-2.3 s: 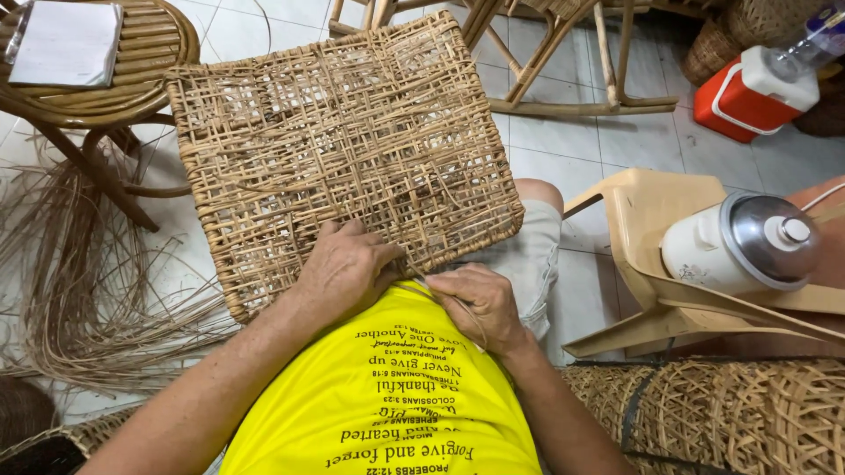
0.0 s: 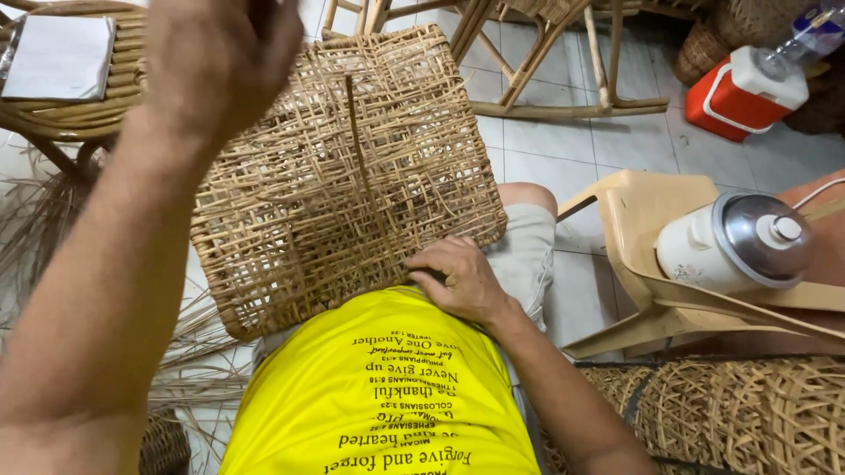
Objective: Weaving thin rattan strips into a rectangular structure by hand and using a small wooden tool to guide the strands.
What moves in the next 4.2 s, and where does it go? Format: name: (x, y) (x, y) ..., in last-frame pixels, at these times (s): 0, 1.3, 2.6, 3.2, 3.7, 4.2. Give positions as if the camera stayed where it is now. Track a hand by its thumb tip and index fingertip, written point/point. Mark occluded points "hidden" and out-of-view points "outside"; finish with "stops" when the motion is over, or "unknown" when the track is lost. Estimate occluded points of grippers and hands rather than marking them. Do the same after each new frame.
rectangular woven rattan panel: (341, 178) (327, 163) (347, 169) (335, 169) stops
thin rattan strip: hidden (400, 217) (386, 151) (444, 210) (411, 181) (396, 171)
right hand: (411, 276)/(404, 264) (409, 276)/(417, 271) (392, 216)/(392, 184) (391, 203)/(384, 203) (401, 183)/(392, 177) (392, 180)/(394, 173)

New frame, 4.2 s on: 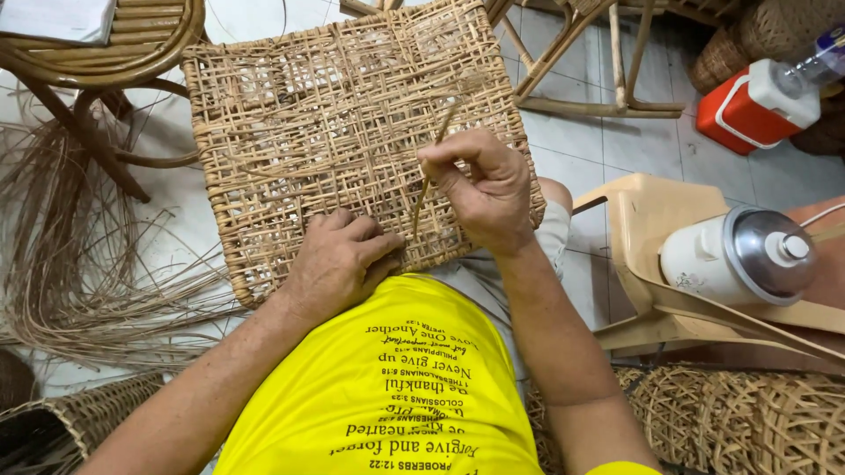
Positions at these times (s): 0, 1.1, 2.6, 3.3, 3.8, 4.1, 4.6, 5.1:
thin rattan strip: (433, 156) (450, 250) (460, 240) (469, 238) (478, 243) (466, 263) (451, 291) (453, 298)
left hand: (399, 262)/(398, 245) (400, 259)/(399, 242) (389, 247)/(384, 242) (392, 255)/(412, 244) (403, 261)/(425, 241) (407, 268)/(425, 260) (407, 270)/(426, 261) (403, 270)/(418, 266)
right hand: (427, 165)/(431, 157) (450, 213)/(439, 211) (439, 207)/(435, 202) (445, 200)/(442, 194) (452, 198)/(451, 194) (438, 218)/(437, 212) (427, 245)/(419, 244) (431, 264)/(417, 265)

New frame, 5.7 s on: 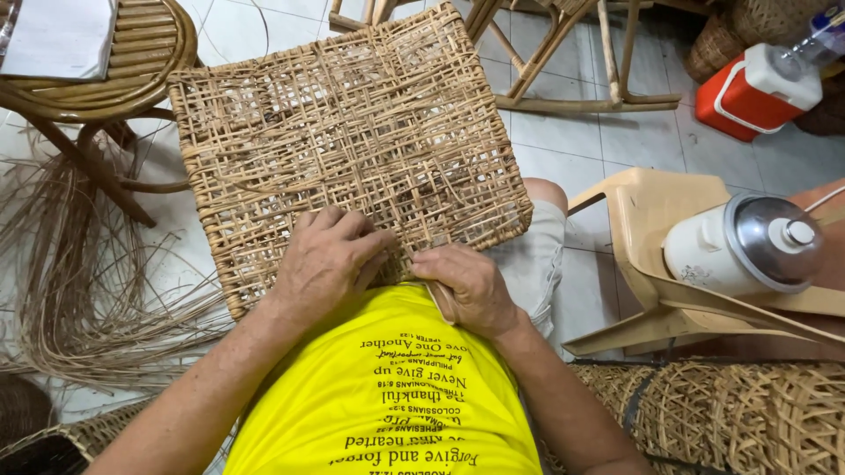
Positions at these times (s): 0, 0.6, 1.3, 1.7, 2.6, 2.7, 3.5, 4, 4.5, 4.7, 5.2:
rectangular woven rattan panel: (350, 158) (349, 157) (340, 158) (342, 158) (343, 159) (344, 160) (337, 155) (336, 160) (332, 153) stops
thin rattan strip: (444, 303) (445, 304) (431, 285) (430, 283) (431, 295) (431, 295) (430, 290) (395, 213) (378, 145) (377, 138) (400, 152)
left hand: (383, 259)/(389, 246) (387, 258)/(386, 249) (390, 261)/(391, 248) (390, 261)/(389, 248) (388, 259)/(385, 241) (388, 257)/(385, 238) (389, 236)/(377, 236) (374, 168)/(368, 173) (348, 76)/(352, 86) (359, 82)/(357, 87) (382, 62)/(381, 68)
right hand: (418, 274)/(408, 275) (418, 281)/(415, 285) (414, 282)/(412, 282) (415, 280)/(409, 281) (414, 270)/(403, 274) (412, 267)/(401, 270) (414, 268)/(401, 268) (412, 263)/(400, 253) (402, 269)/(394, 244) (404, 261)/(395, 249) (400, 265)/(399, 261)

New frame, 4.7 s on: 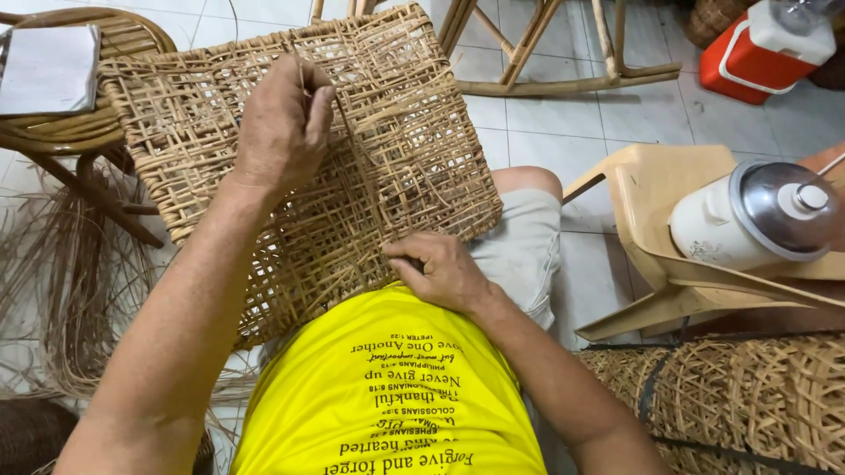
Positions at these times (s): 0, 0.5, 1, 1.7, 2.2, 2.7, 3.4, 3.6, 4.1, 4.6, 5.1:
rectangular woven rattan panel: (306, 161) (305, 162) (339, 168) (315, 164) (317, 162) (315, 162) (317, 167) (325, 165) (311, 160) (303, 168) (313, 171)
thin rattan strip: (349, 142) (369, 155) (374, 135) (363, 173) (372, 151) (373, 165) (354, 147) (358, 182) (336, 163) (355, 159) (373, 169)
left hand: (324, 88)/(322, 93) (340, 67)/(338, 73) (341, 8)/(345, 15) (318, 320)/(299, 312) (311, 304)/(302, 305) (297, 293)/(284, 296) (371, 182)/(361, 172) (356, 178)/(353, 179) (356, 165)/(344, 166) (357, 149)/(340, 151) (378, 120)/(371, 113)
right hand: (391, 264)/(381, 252) (388, 268)/(387, 263) (378, 206)/(378, 187) (361, 200)/(383, 206) (366, 199)/(380, 202) (371, 190)/(391, 199) (373, 200)/(367, 199) (377, 218)/(376, 210) (379, 233)/(373, 209) (391, 215)/(383, 203) (377, 214)/(370, 213)

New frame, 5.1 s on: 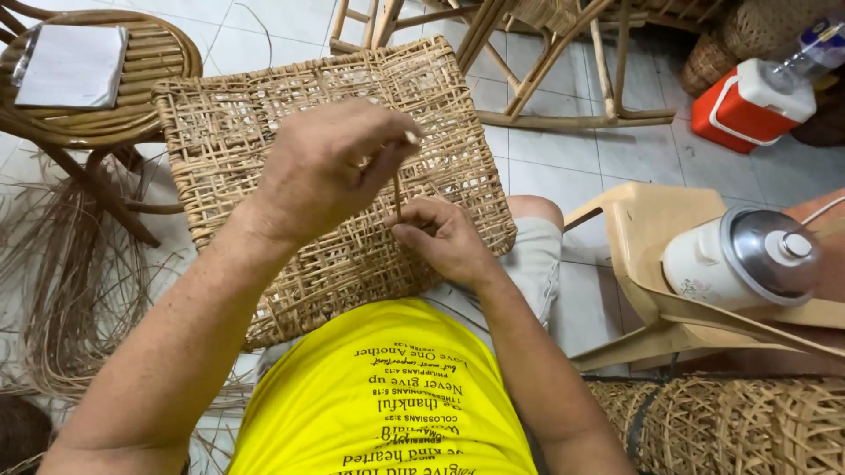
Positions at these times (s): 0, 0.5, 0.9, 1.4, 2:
thin rattan strip: (397, 185) (373, 170) (416, 191) (403, 238) (418, 241)
left hand: (411, 140)/(406, 133) (355, 114)/(354, 104) (409, 143)/(417, 133) (396, 192)/(403, 179) (323, 267)/(326, 255)
right hand: (395, 228)/(387, 226) (404, 234)/(396, 231) (402, 235)/(394, 215) (401, 222)/(406, 207) (434, 208)/(416, 204)

